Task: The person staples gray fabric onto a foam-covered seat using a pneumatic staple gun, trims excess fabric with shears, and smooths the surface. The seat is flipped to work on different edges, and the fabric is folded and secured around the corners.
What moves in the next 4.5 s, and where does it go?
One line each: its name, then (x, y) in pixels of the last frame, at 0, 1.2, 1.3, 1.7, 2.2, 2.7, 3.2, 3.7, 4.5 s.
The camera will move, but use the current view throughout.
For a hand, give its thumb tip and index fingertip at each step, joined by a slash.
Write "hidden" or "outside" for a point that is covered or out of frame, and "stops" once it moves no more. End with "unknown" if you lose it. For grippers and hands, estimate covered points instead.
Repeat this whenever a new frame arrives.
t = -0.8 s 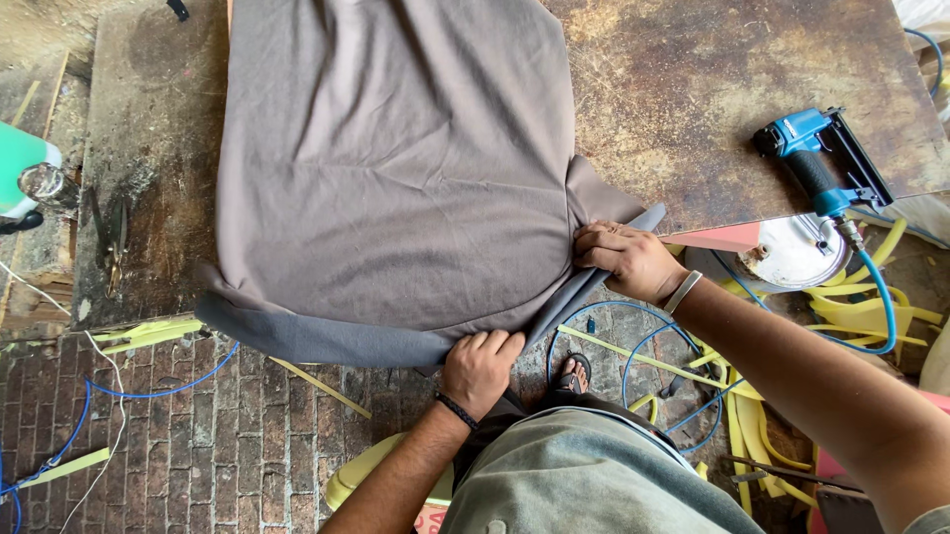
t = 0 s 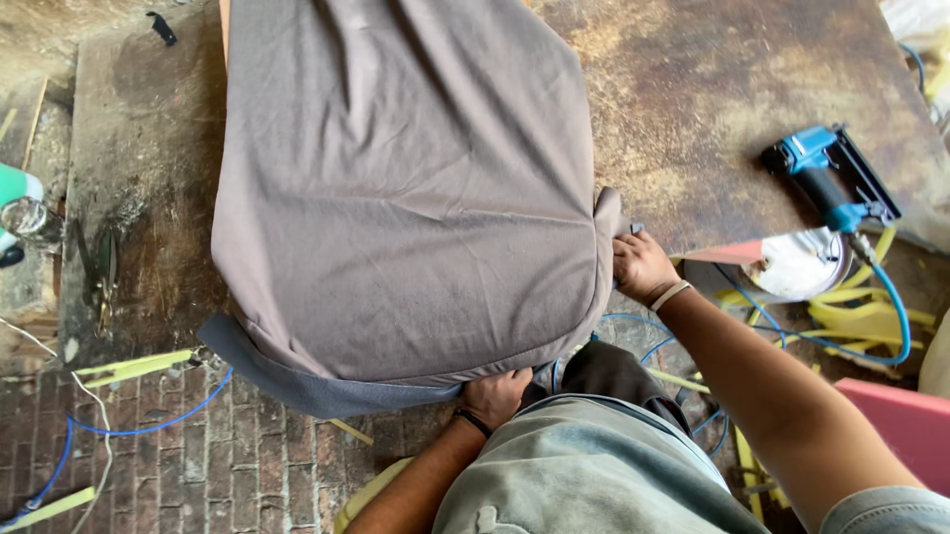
gray fabric seat cover: (408, 208) (374, 185) (368, 198) (373, 217) (331, 234) (335, 228) (348, 242) (361, 219) (375, 217)
left hand: (520, 375)/(523, 376) (301, 356)/(301, 383) (287, 385)/(295, 397) (296, 375)/(325, 376) (284, 351)/(279, 367) (272, 374)/(253, 383) (276, 357)/(279, 370) (286, 343)/(294, 351) (264, 368)/(252, 388)
right hand: (611, 272)/(605, 262) (273, 331)/(214, 294) (260, 339)/(215, 287) (235, 336)/(249, 295) (212, 345)/(184, 330) (222, 341)/(211, 321) (213, 329)/(206, 309) (209, 295)/(204, 283) (205, 294)/(204, 284)

